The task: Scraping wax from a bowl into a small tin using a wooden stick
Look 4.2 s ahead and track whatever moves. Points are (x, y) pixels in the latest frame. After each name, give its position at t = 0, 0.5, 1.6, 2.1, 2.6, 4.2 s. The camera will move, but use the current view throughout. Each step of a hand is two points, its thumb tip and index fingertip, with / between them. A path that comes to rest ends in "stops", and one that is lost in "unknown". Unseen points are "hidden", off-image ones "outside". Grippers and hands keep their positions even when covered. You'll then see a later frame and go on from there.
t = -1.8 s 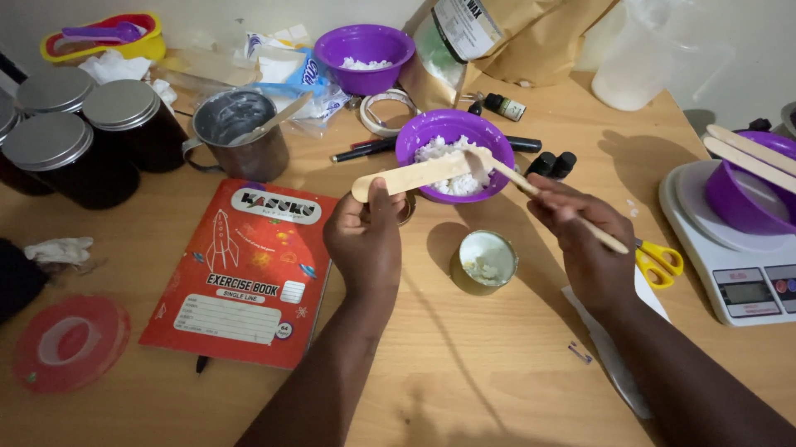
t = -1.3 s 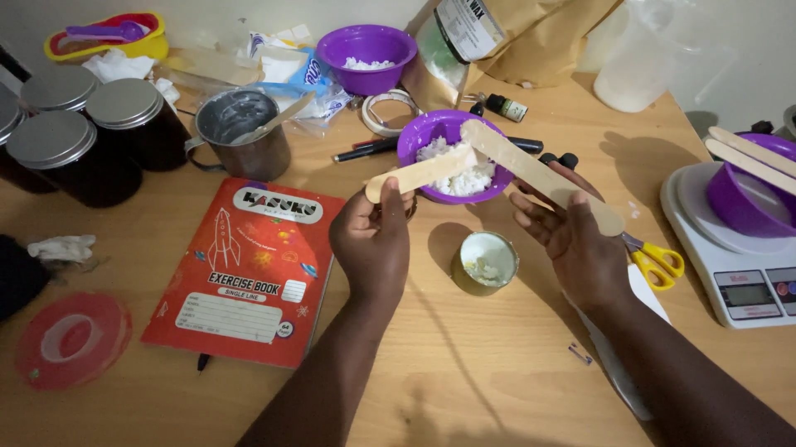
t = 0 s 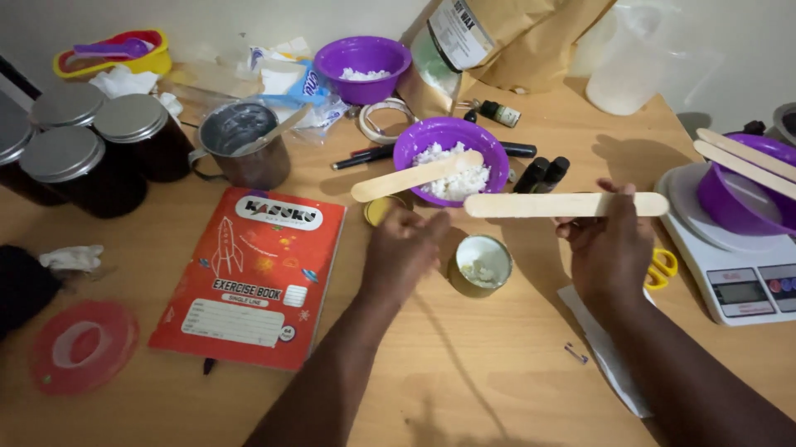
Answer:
wooden craft stick: (565, 205) (577, 270) (552, 273) (518, 298) (519, 299) (540, 289)
left hand: (446, 213)/(423, 230) (491, 303)/(478, 235) (494, 310)/(481, 253) (493, 306)/(483, 256) (493, 307)/(484, 246) (490, 299)/(473, 268)
right hand: (628, 187)/(599, 185) (624, 283)/(615, 266) (704, 289)/(605, 305) (592, 396)/(578, 390) (629, 436)/(582, 403) (609, 311)/(622, 326)

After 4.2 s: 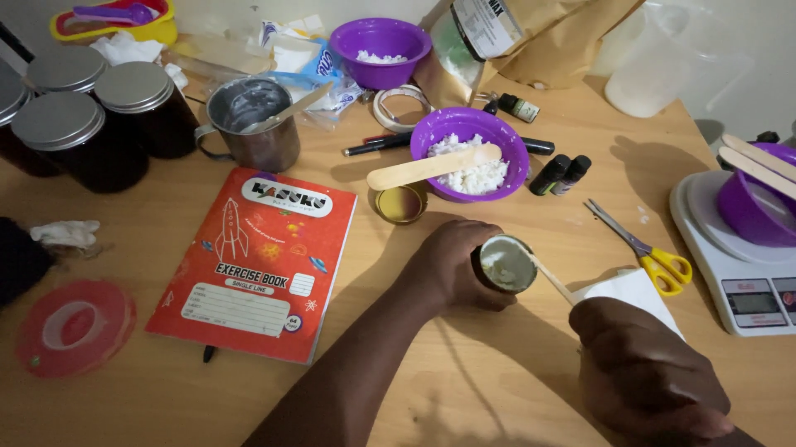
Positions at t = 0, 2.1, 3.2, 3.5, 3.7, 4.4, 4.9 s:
wooden craft stick: (562, 291) (555, 294) (541, 281) (545, 275) (557, 267) (565, 252) (553, 246)
left hand: (509, 298)/(491, 265) (512, 302)/(503, 270) (513, 302)/(496, 273) (511, 303)/(496, 273) (514, 301)/(505, 273) (510, 304)/(513, 260) (505, 311)/(509, 250)
right hand: (636, 316)/(648, 332) (623, 356)/(590, 375) (636, 382)/(607, 368) (653, 353)/(615, 349) (673, 302)/(648, 327) (716, 222)/(655, 267) (677, 185)/(649, 229)

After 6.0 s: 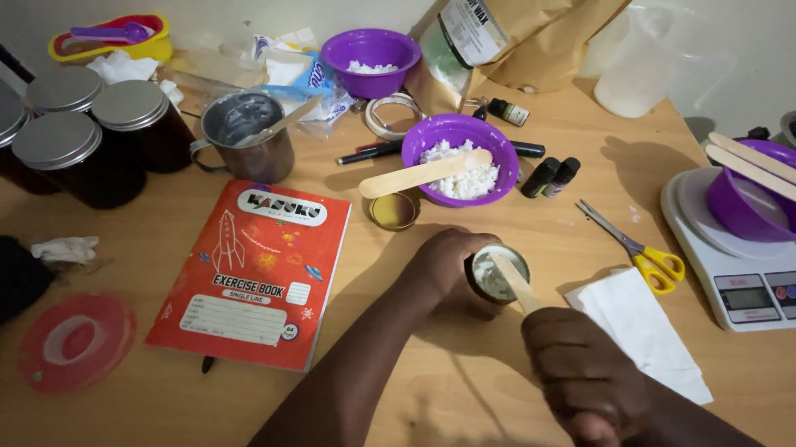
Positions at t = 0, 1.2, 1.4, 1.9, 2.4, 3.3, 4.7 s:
wooden craft stick: (525, 296) (541, 242) (527, 236) (541, 276) (514, 299) (507, 286) (570, 250)
left hand: (496, 307)/(497, 273) (496, 304)/(504, 252) (495, 311)/(500, 262) (501, 310)/(496, 262) (493, 309)/(491, 271) (493, 305)/(489, 272) (499, 312)/(498, 242)
right hand: (592, 422)/(574, 409) (655, 195)/(632, 240) (627, 163)/(607, 206) (651, 323)/(649, 331) (499, 397)/(550, 395) (537, 411)/(536, 398) (752, 244)/(696, 277)

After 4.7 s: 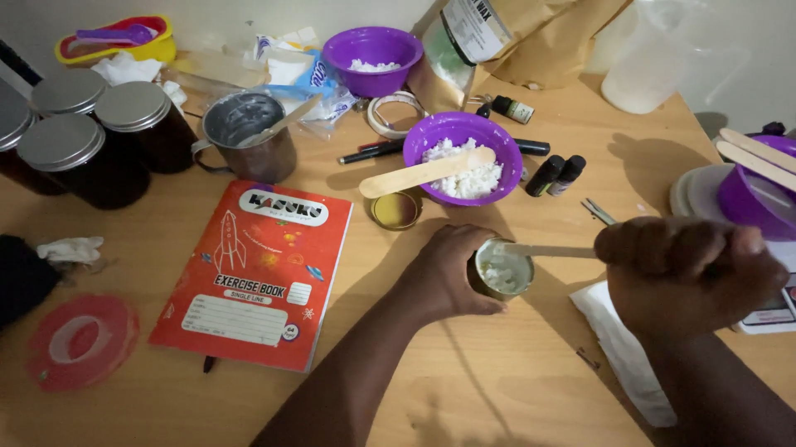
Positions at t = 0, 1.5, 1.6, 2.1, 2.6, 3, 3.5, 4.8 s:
wooden craft stick: (573, 252) (528, 274) (525, 274) (541, 262) (512, 297) (510, 293) (512, 298) (519, 301)
left hand: (502, 314)/(501, 243) (500, 301)/(496, 273) (499, 303)/(494, 270) (503, 304)/(501, 246) (505, 307)/(499, 246) (503, 301)/(501, 252) (497, 300)/(497, 262) (498, 304)/(494, 233)
right hand: (764, 248)/(704, 280) (626, 366)/(598, 364) (617, 369)/(591, 362) (672, 280)/(646, 299) (543, 420)/(547, 407) (544, 413)/(546, 401) (517, 432)/(539, 412) (515, 424)/(550, 415)

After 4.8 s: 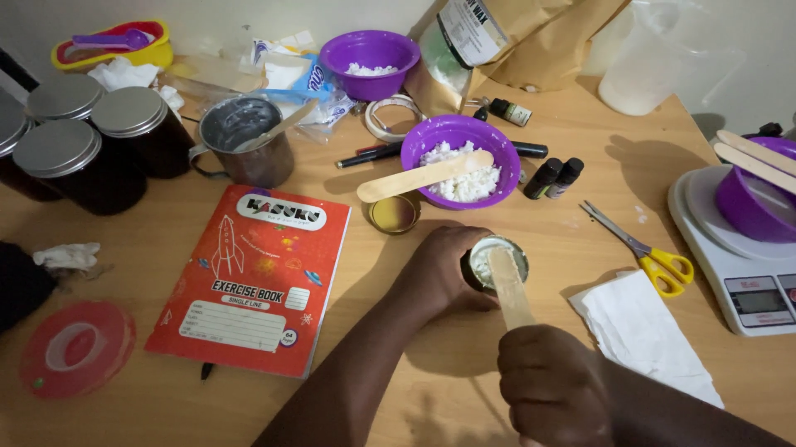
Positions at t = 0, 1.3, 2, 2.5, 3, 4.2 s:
wooden craft stick: (515, 304) (506, 294) (513, 298) (566, 279) (566, 285) (572, 229)
small round metal tin: (495, 266) (495, 265) (494, 265) (501, 274) (483, 239) (463, 227)
left hand: (495, 307)/(491, 236) (496, 300)/(487, 268) (491, 299)/(493, 259) (503, 291)/(517, 255) (497, 255)/(480, 197) (466, 245)/(460, 190)
right hand: (511, 429)/(547, 419) (521, 412)/(530, 403) (577, 422)/(566, 407) (598, 291)/(576, 312) (566, 283)/(533, 294) (589, 189)/(532, 214)

